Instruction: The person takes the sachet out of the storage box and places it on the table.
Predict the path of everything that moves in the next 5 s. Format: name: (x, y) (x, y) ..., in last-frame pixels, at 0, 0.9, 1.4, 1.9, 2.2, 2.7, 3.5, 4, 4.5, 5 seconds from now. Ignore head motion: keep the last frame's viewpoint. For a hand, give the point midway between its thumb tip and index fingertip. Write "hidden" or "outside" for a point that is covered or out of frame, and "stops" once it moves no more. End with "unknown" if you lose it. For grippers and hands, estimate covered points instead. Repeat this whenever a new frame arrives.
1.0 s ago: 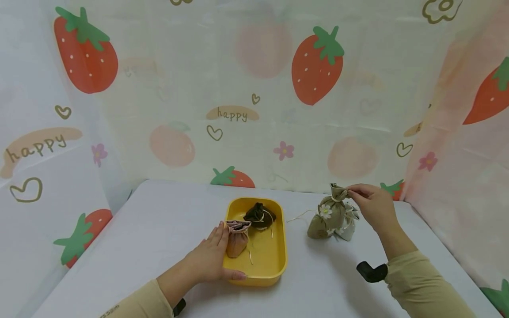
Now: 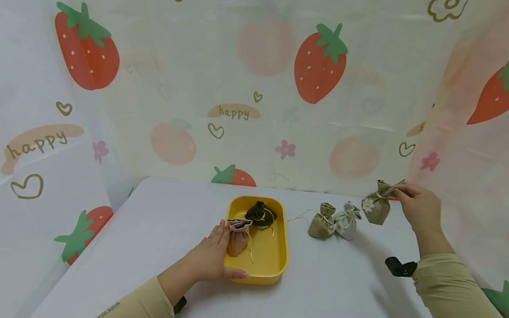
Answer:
khaki drawstring sachet with white flower: (377, 207) (370, 224) (366, 227) (363, 230) (363, 231) (364, 231) stops
right hand: (381, 187) (372, 204) (369, 208) (364, 212) (361, 211) (362, 207) (367, 198) (353, 194) (327, 191) (302, 192)

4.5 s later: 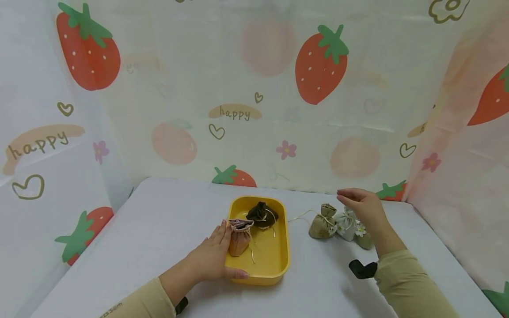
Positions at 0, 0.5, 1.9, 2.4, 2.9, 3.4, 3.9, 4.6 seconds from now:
right hand: (328, 191) (303, 193) (256, 205) (248, 208) (244, 214) (240, 220) (242, 218) (244, 208)

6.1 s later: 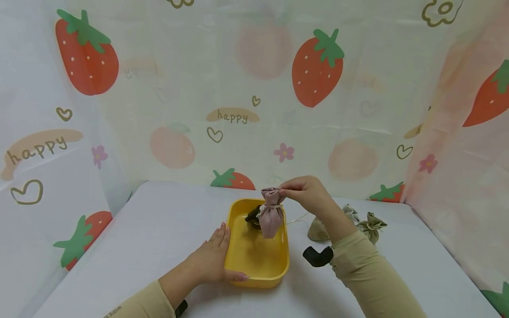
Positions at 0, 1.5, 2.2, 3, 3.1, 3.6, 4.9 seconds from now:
pink drawstring sachet: (270, 216) (316, 242) (318, 249) (318, 250) (317, 256) stops
right hand: (273, 189) (315, 216) (319, 226) (323, 223) (322, 221) (312, 206) (264, 195)

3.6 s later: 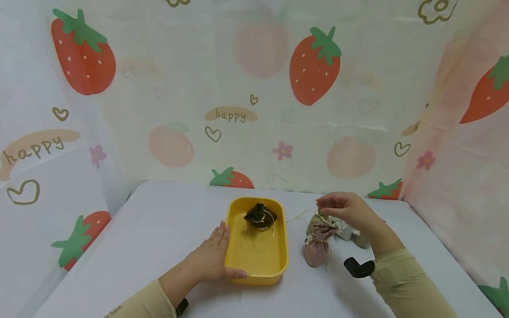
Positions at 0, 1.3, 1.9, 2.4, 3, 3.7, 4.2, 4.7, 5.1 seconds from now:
dark brown drawstring sachet: (260, 217) (260, 217) (260, 217) (260, 217) (260, 218) (260, 224) (263, 214) (268, 209) (279, 200)
right hand: (310, 204) (262, 194) (257, 198) (254, 204) (255, 207) (259, 201) (263, 193) (270, 186) (282, 178)

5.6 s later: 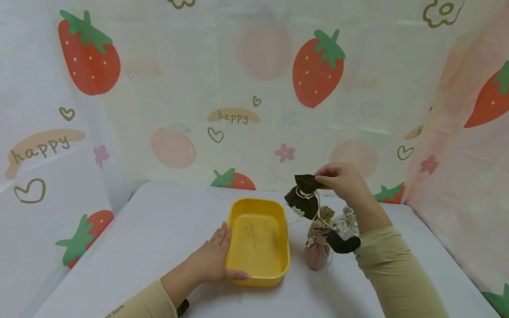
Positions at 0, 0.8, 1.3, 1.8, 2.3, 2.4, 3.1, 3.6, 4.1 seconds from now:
dark brown drawstring sachet: (304, 199) (349, 216) (355, 233) (346, 247) (343, 250) stops
right hand: (307, 176) (350, 192) (353, 211) (346, 224) (342, 228) (341, 227) (343, 204) (338, 206) unknown

